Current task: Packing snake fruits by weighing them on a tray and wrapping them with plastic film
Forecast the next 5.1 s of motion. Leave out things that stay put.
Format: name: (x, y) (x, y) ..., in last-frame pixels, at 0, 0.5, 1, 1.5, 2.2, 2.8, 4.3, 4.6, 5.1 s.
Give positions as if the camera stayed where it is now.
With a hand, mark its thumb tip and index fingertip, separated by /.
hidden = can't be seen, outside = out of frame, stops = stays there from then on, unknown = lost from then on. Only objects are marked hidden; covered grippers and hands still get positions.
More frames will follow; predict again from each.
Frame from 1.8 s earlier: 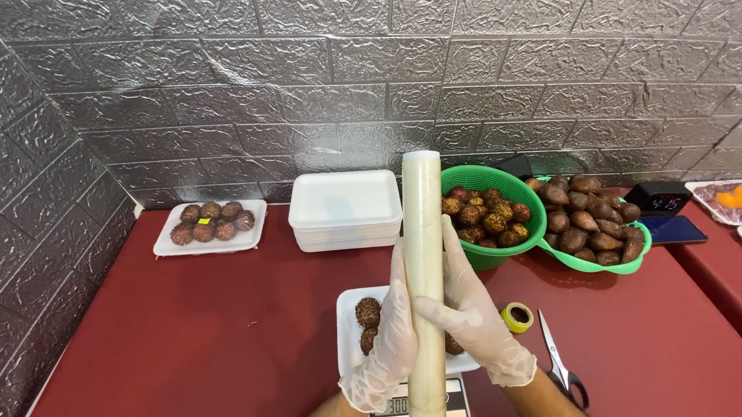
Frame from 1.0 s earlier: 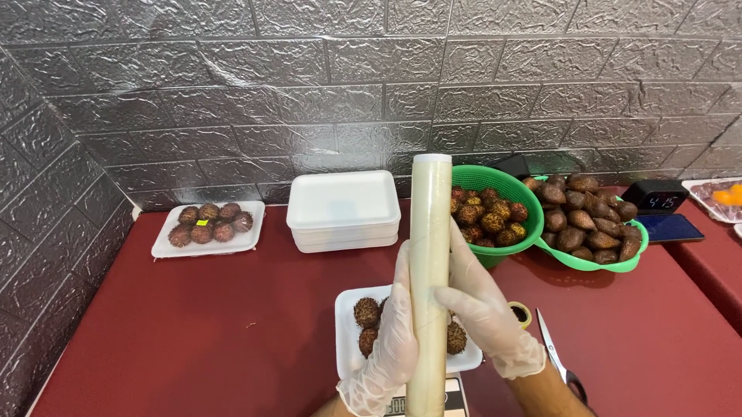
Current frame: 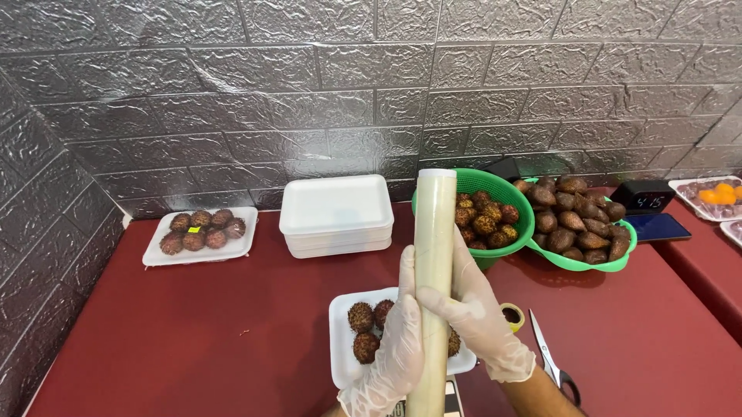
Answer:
roll of plastic film: (431, 303) (434, 305) (435, 306) (440, 309) (444, 309) (449, 313) (458, 337) (447, 335) (447, 340)
left hand: (409, 296)/(405, 249) (413, 299)/(410, 251) (409, 300)/(410, 252) (418, 304)/(415, 250) (423, 308)/(420, 256) (429, 312)/(427, 260) (450, 352)/(446, 316) (432, 343)/(424, 292) (430, 361)/(429, 314)
right hand: (421, 289)/(435, 214) (435, 286)/(438, 204) (444, 279)/(441, 205) (463, 275)/(444, 210) (458, 271)/(440, 219) (467, 261)/(459, 202) (464, 270)/(460, 207) (479, 265)/(466, 200) (459, 270)/(460, 204)

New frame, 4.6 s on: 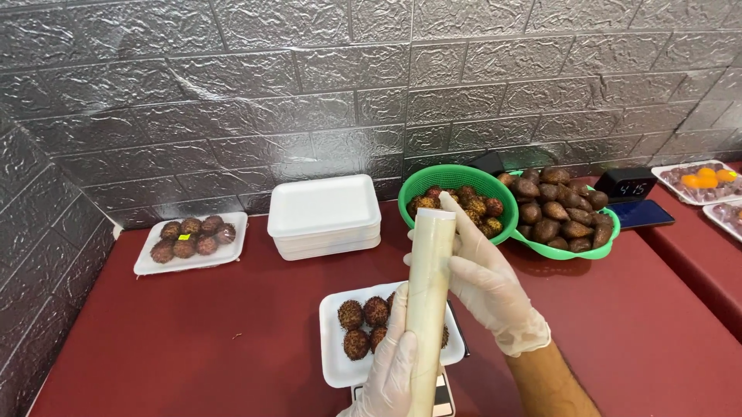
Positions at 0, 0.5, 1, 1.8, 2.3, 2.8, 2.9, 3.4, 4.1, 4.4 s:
left hand: (412, 337)/(405, 288) (412, 354)/(409, 309) (410, 354)/(419, 311) (414, 365)/(415, 320) (415, 354)/(440, 321) (417, 352)/(426, 330) (416, 356)/(424, 329) (420, 352)/(418, 352) (419, 359)/(417, 350) (416, 358)/(409, 338)
right hand: (450, 258)/(440, 196) (432, 264)/(436, 200) (428, 262)/(434, 203) (447, 245)/(434, 204) (451, 240)/(431, 215) (446, 246)/(431, 220) (456, 234)/(431, 214) (433, 254)/(430, 211) (421, 267)/(431, 205) (437, 262)/(429, 205)

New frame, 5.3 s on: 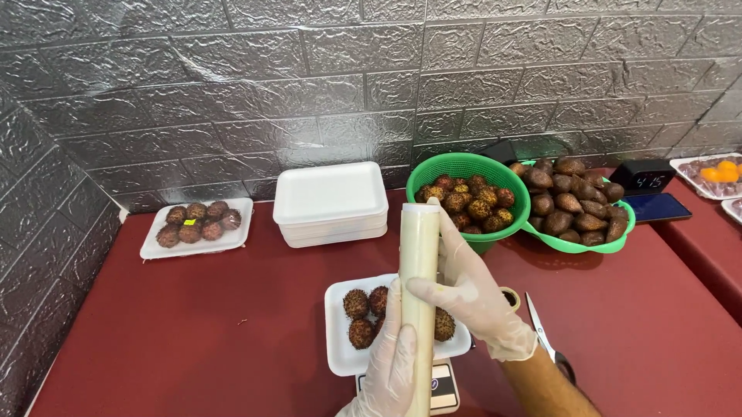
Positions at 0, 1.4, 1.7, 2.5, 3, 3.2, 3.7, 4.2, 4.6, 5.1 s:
roll of plastic film: (417, 326) (401, 319) (397, 312) (410, 285) (398, 283) (395, 281) (392, 280) (379, 276) (372, 274) (368, 273)
left hand: (406, 333)/(399, 298) (387, 319)/(376, 274) (383, 309)/(371, 266) (396, 272)/(385, 229) (390, 274)/(378, 229) (385, 270)/(374, 226) (385, 274)/(366, 230) (377, 271)/(350, 227) (369, 267)/(341, 225) (366, 265)/(337, 225)
right hand: (407, 281)/(430, 199) (397, 291)/(402, 206) (389, 300)/(396, 206) (404, 285)/(429, 194) (388, 306)/(416, 200) (401, 308)/(418, 198) (388, 322)/(409, 207) (375, 336)/(394, 216) (381, 339)/(394, 216) (384, 344)/(391, 217)

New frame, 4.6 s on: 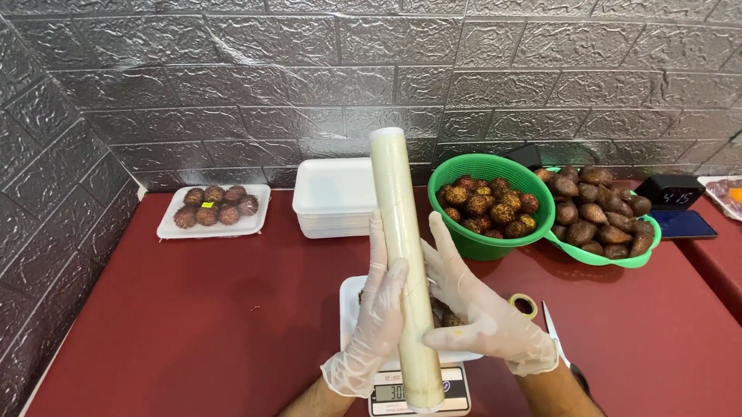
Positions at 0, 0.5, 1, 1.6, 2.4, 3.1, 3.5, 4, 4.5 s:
roll of plastic film: (406, 270) (402, 269) (400, 267) (396, 262) (387, 261) (382, 260) (384, 256) (396, 263) (403, 269)
left hand: (400, 262)/(372, 218) (397, 260)/(368, 217) (393, 259)/(364, 215) (387, 253)/(358, 210) (378, 250)/(350, 210) (375, 250)/(346, 210) (383, 250)/(344, 208) (406, 258)/(394, 226) (411, 261)/(401, 229)
right hand: (422, 338)/(434, 212) (427, 345)/(431, 214) (417, 354)/(420, 228) (413, 364)/(415, 237) (429, 370)/(393, 252) (419, 374)/(400, 251) (422, 334)/(423, 231) (449, 268)/(437, 264) (451, 268)/(442, 271)

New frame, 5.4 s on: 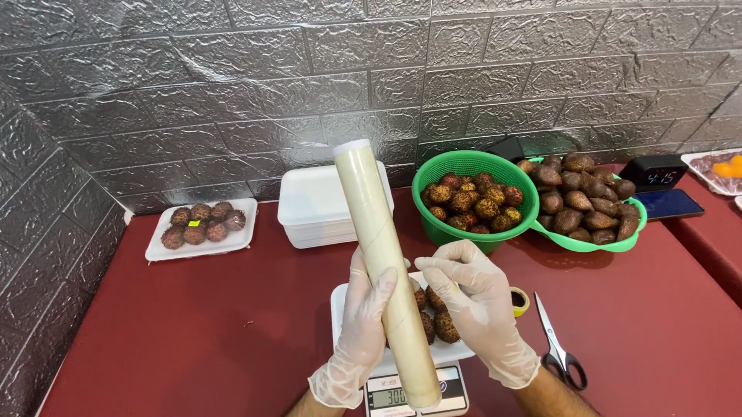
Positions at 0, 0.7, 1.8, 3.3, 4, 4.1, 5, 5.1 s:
roll of plastic film: (388, 276) (397, 278) (397, 277) (395, 286) (390, 295) (387, 295) (353, 273) (354, 273)
left hand: (392, 268)/(383, 240) (402, 273)/(384, 241) (408, 274)/(382, 242) (424, 289)/(398, 260) (408, 303)/(414, 276) (401, 299)/(409, 268) (370, 267)/(366, 252) (367, 265)/(363, 250)
right hand: (429, 271)/(418, 260) (418, 274)/(413, 274) (425, 268)/(419, 270) (431, 265)/(430, 282) (424, 270)/(421, 282) (426, 265)/(419, 273) (417, 278)/(419, 292) (417, 275)/(420, 291)

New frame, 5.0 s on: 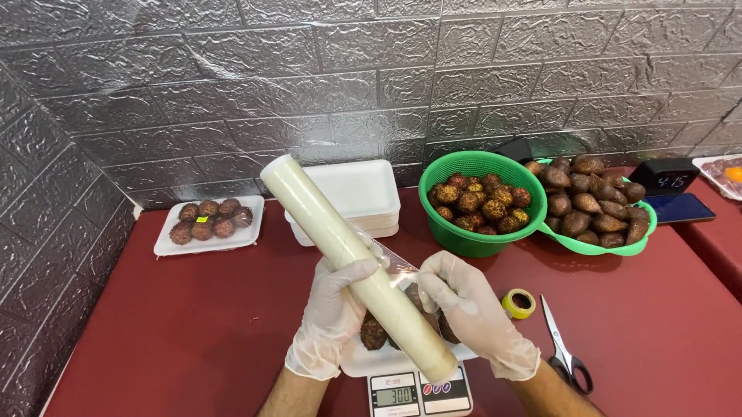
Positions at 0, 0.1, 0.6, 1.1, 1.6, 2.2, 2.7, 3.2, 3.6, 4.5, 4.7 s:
roll of plastic film: (359, 271) (360, 271) (361, 278) (396, 298) (412, 299) (406, 297) (433, 311) (428, 307) (429, 310) (389, 296) (392, 295)
left hand: (376, 266)/(372, 251) (374, 263)/(369, 249) (365, 281)/(374, 252) (401, 312)/(428, 286) (413, 323)/(441, 302) (408, 318)/(435, 299) (431, 343)/(459, 328) (427, 336)/(453, 319) (433, 332)/(457, 321) (405, 293)/(414, 276) (407, 297)/(416, 282)
right hand: (423, 278)/(425, 291) (423, 275)/(425, 290) (414, 275)/(418, 289) (435, 253)/(417, 259) (442, 255)/(443, 268) (449, 256)/(448, 267) (462, 224)/(450, 239) (481, 225)/(472, 240) (457, 228)/(455, 244) (419, 253)/(402, 265) (418, 259)/(409, 269)

